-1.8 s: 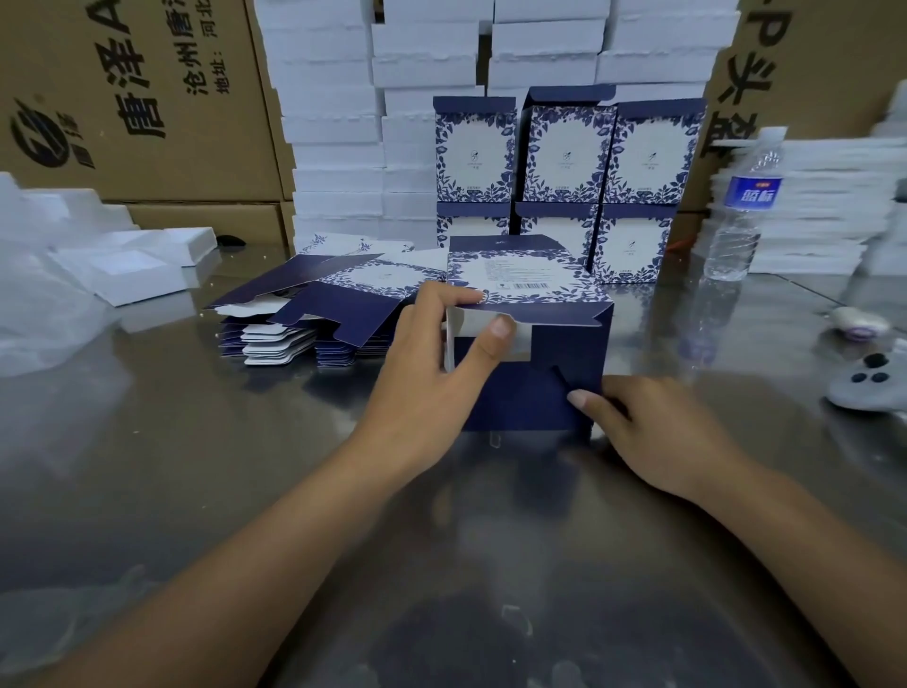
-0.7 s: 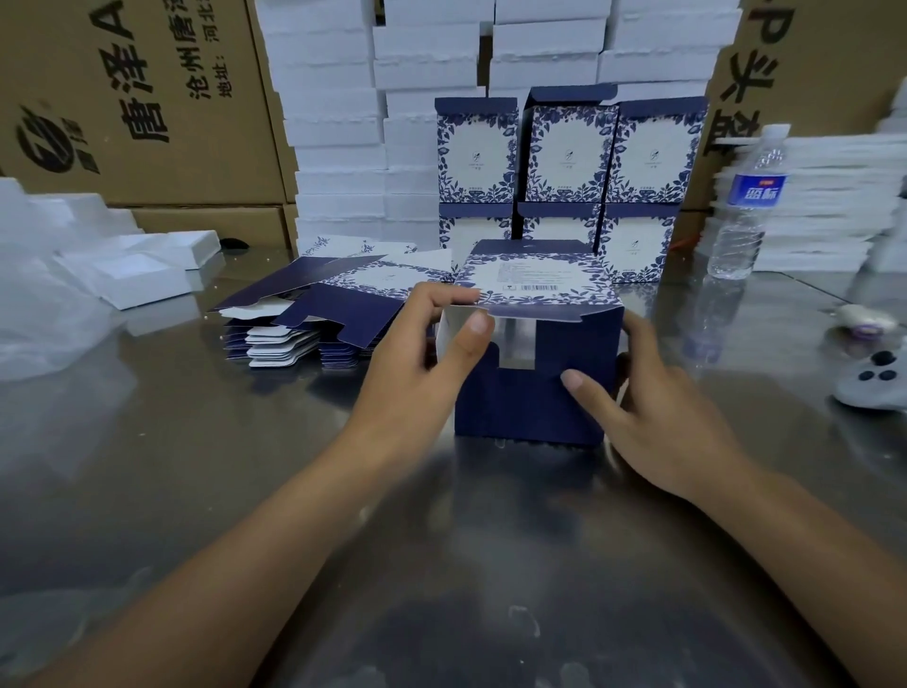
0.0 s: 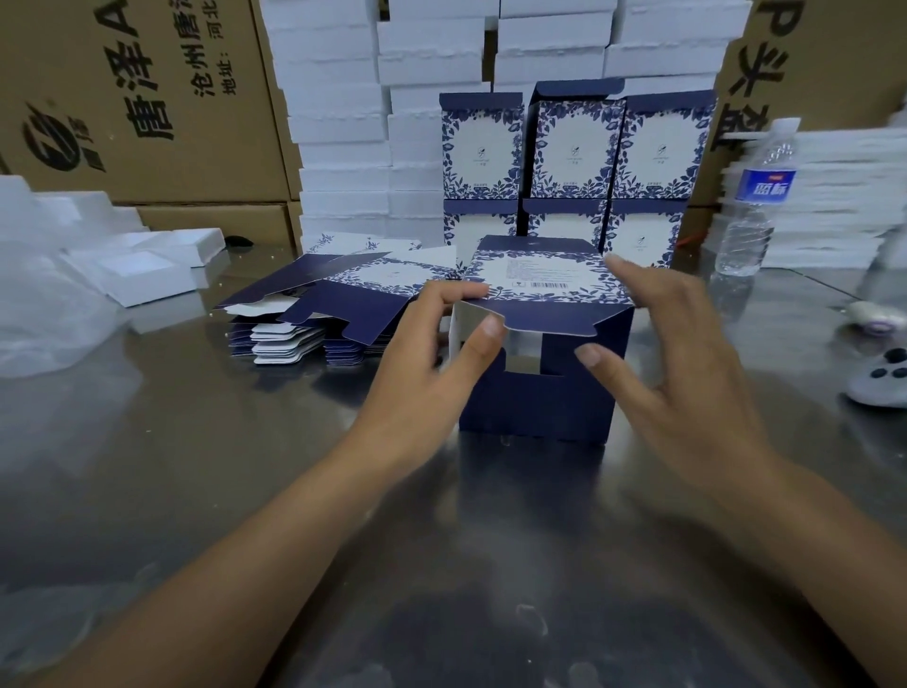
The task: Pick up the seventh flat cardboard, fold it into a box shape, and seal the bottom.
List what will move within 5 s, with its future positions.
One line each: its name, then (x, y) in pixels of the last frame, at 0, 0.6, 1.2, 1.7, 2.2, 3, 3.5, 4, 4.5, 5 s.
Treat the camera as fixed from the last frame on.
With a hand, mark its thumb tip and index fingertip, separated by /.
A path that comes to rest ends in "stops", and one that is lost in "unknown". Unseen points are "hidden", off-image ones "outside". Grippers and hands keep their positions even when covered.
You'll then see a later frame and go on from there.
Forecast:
navy and white floral gift box: (543, 340) (572, 359) (554, 357) (557, 350) (555, 350) (557, 350) (559, 349) (583, 353) (553, 354) (554, 369)
left hand: (501, 318)/(500, 292) (513, 340)/(478, 354) (482, 316)/(441, 369) (503, 344)/(451, 385) (506, 350)/(455, 391) (502, 397)/(454, 423) (497, 420)/(455, 435) (504, 439)/(486, 431) (484, 285)/(509, 262) (547, 340)/(555, 308)
right hand: (578, 341)/(601, 259) (662, 273)/(646, 323) (646, 301)/(598, 317) (637, 299)/(588, 295) (628, 296)/(589, 292) (625, 301)/(595, 289) (617, 299)/(599, 292) (670, 290)/(646, 338) (625, 301)/(592, 306) (584, 329)/(566, 308)

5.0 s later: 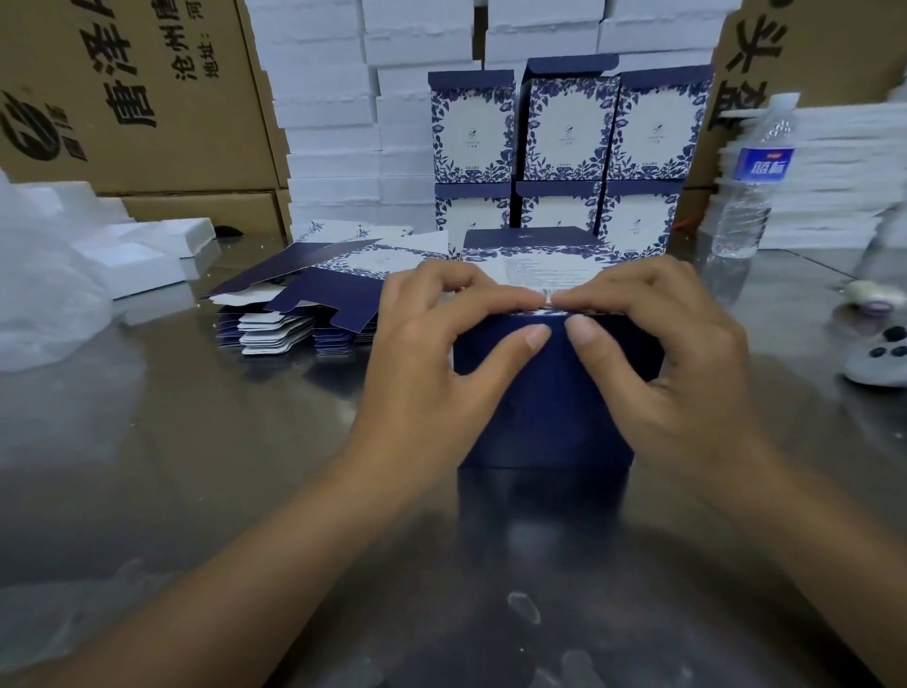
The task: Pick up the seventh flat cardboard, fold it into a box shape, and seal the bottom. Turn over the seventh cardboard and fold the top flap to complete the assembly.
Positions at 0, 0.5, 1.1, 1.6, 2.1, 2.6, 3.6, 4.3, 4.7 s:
navy and white floral gift box: (546, 352) (543, 352) (538, 345) (542, 341) (541, 339) (533, 338) (550, 334) (547, 329) (530, 268)
left hand: (538, 322)/(545, 289) (528, 307)/(531, 309) (498, 302)/(499, 280) (481, 293)/(494, 280) (466, 286)/(488, 290) (512, 360)/(468, 241) (504, 324)/(475, 242) (460, 275)/(472, 230) (408, 283)/(421, 245)
right hand: (576, 310)/(557, 288) (563, 308)/(557, 300) (585, 296)/(587, 282) (601, 288)/(597, 284) (633, 275)/(599, 264) (551, 353)/(575, 283) (563, 330)/(612, 258) (636, 277)/(626, 252) (624, 296)/(656, 246)

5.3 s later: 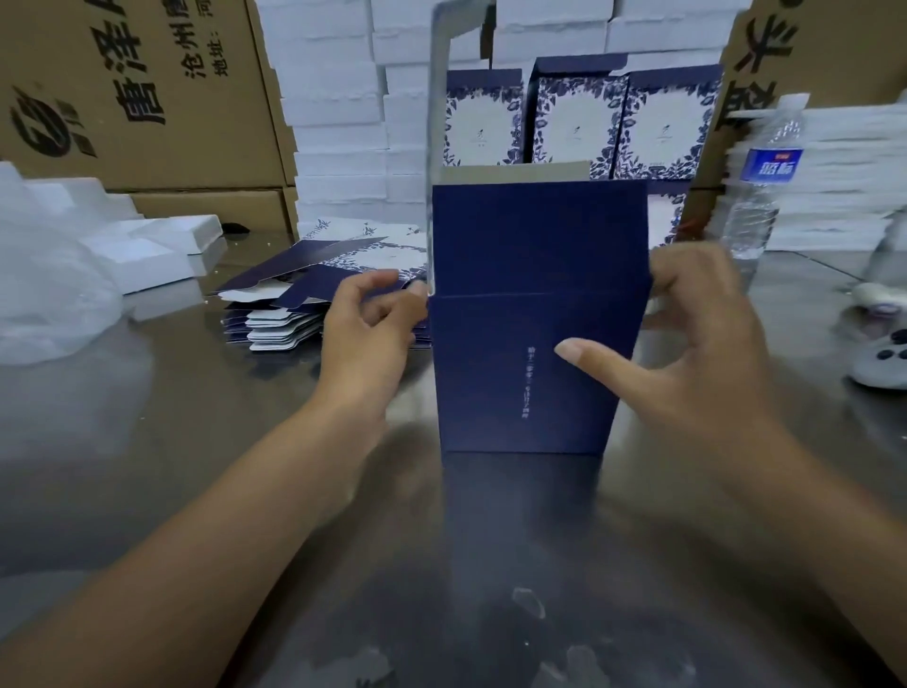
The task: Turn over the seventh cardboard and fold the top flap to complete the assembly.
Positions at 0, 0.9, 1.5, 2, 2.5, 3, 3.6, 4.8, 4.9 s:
navy and white floral gift box: (533, 305) (603, 213) (570, 219) (563, 215) (571, 249) (452, 234) (496, 285) (519, 324) (518, 325)
left hand: (418, 282)/(405, 271) (578, 328)/(513, 241) (583, 356)/(510, 269) (573, 345)/(442, 159) (575, 372)/(497, 174) (520, 302)/(375, 162) (447, 248)/(372, 181) (495, 282)/(496, 298) (488, 279)/(488, 296)
right hand: (555, 340)/(609, 298) (555, 316)/(571, 304) (624, 273)/(594, 256) (506, 314)/(517, 303) (503, 335)/(534, 343) (515, 345)/(523, 242) (505, 308)/(514, 236) (522, 277)/(523, 294) (528, 276)/(529, 295)

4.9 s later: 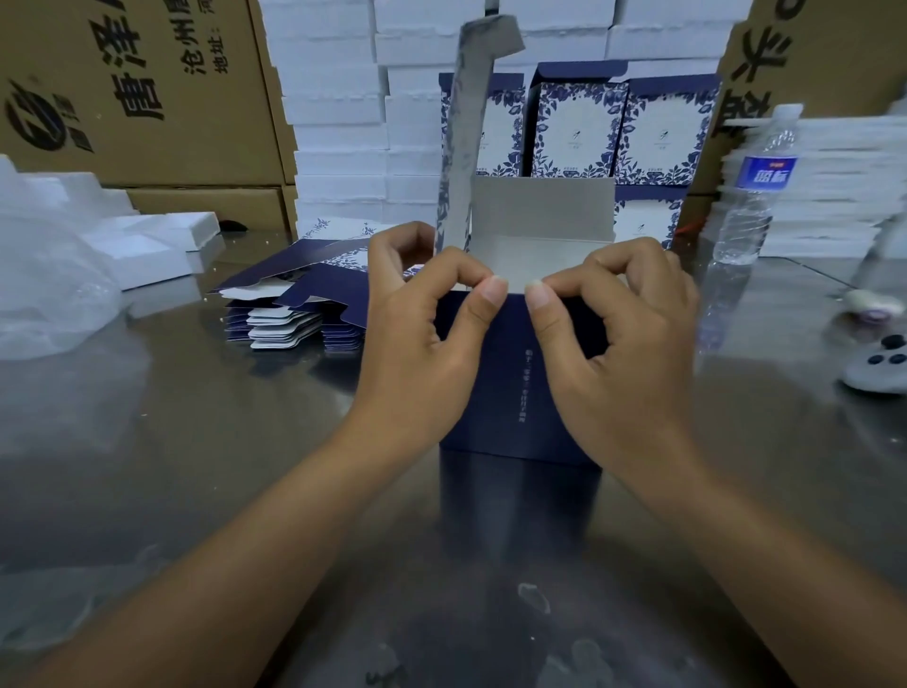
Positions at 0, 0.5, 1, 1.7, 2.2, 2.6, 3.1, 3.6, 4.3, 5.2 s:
navy and white floral gift box: (524, 326) (517, 327) (514, 327) (507, 332) (507, 350) (526, 364) (533, 370) (532, 366) (536, 371) (546, 369)
left hand: (495, 280)/(495, 297) (463, 269)/(458, 291) (423, 263)/(431, 283) (402, 252)/(420, 277) (429, 259)/(426, 237) (443, 266)/(450, 242) (451, 271)/(464, 239) (442, 277)/(461, 239) (456, 283)/(472, 244) (437, 254)/(456, 236)
right hand: (536, 279)/(536, 297) (565, 264)/(567, 309) (613, 246)/(610, 299) (622, 255)/(606, 231) (626, 235)/(619, 244) (607, 275)/(606, 312) (615, 280)/(634, 324) (574, 276)/(576, 289) (561, 263)/(578, 274) (599, 242)/(585, 249)

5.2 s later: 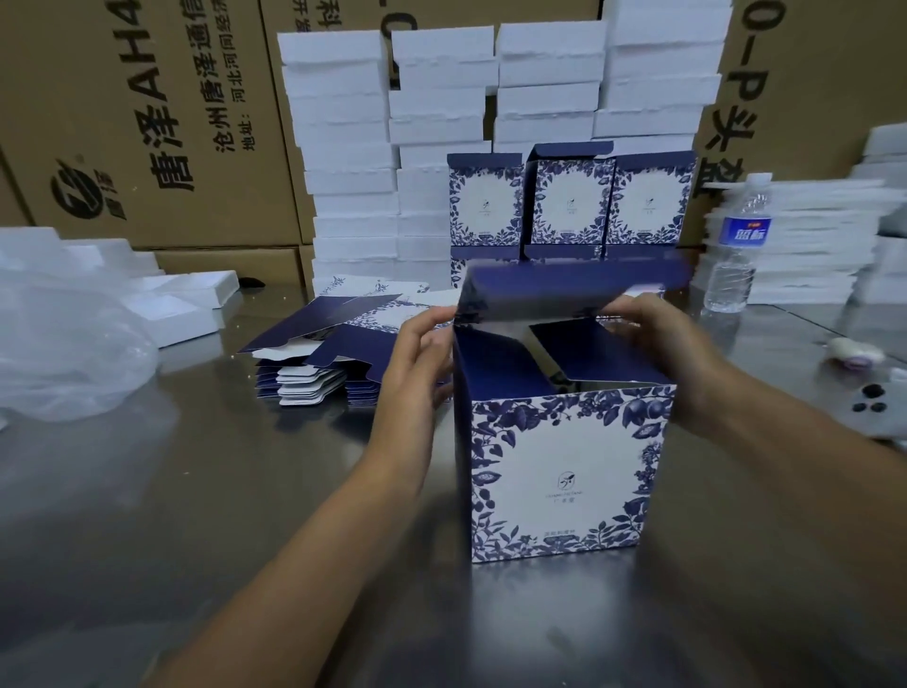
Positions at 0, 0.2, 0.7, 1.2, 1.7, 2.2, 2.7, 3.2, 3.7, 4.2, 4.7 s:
navy and white floral gift box: (560, 426) (564, 440) (556, 449) (545, 450) (552, 461) (555, 458) (550, 466) (563, 438) (540, 409) (536, 410) (534, 405)
left hand: (461, 328)/(478, 313) (458, 321)/(479, 336) (455, 343)/(474, 319) (518, 328)/(503, 344) (506, 322)/(505, 356) (482, 314)/(476, 345) (463, 312)/(466, 336) (537, 343)/(530, 350) (522, 342)/(498, 341) (528, 354)/(530, 342) (496, 337)/(509, 334)
right hand: (600, 310)/(588, 319) (594, 273)/(581, 325) (518, 312)/(529, 341) (523, 319)/(531, 340) (526, 320)/(529, 341) (583, 318)/(572, 350) (595, 318)/(599, 348) (641, 307)/(634, 344) (642, 300)/(610, 314) (551, 350)/(547, 340) (553, 348)/(550, 340)

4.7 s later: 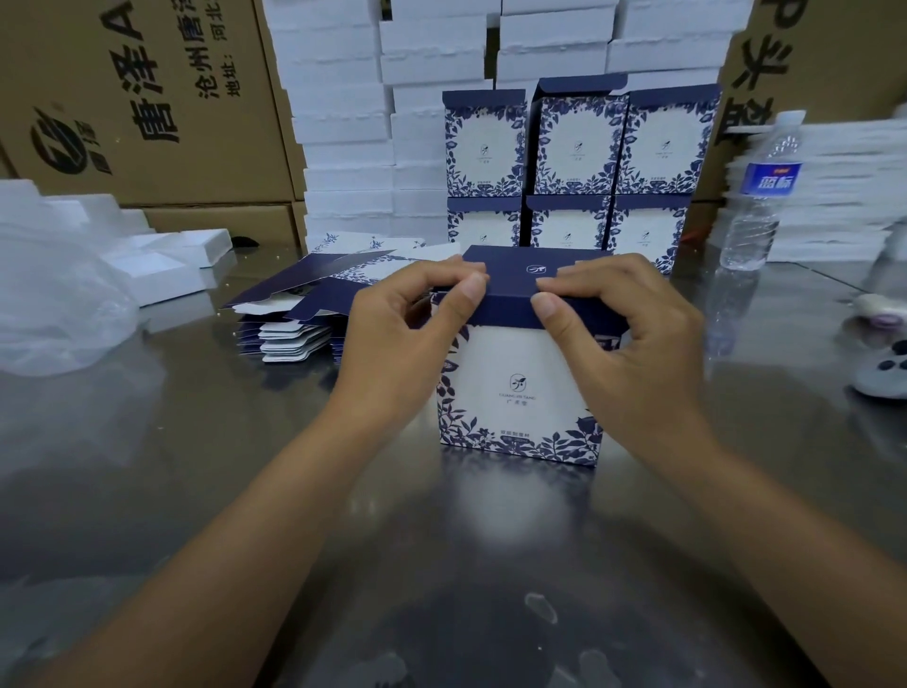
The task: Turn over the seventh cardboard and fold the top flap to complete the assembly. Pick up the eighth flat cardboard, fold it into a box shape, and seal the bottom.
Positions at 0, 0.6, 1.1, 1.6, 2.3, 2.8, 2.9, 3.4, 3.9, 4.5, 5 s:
navy and white floral gift box: (522, 355) (530, 352) (531, 347) (531, 344) (535, 339) (540, 332) (558, 329) (622, 282) (639, 242) (627, 222) (627, 222)
flat navy floral cardboard blank: (361, 278) (361, 278) (361, 278) (361, 278) (361, 278) (361, 278) (361, 278) (361, 278) (361, 278) (361, 278) (325, 183)
left hand: (480, 280)/(493, 275) (464, 278)/(490, 251) (461, 282)/(476, 252) (462, 285)/(475, 260) (461, 289)/(470, 269) (489, 317)/(489, 260) (496, 319)/(499, 255) (497, 364)/(509, 334) (484, 359)/(494, 362) (474, 351)/(483, 356) (474, 346)/(484, 348)
right hand: (544, 291)/(541, 282) (569, 282)/(563, 271) (588, 274)/(572, 263) (597, 269)/(595, 263) (639, 255)/(596, 255) (530, 326)/(552, 258) (508, 346)/(557, 253) (583, 319)/(635, 240) (617, 263)/(662, 209) (522, 243)/(536, 223) (399, 282)/(402, 294)

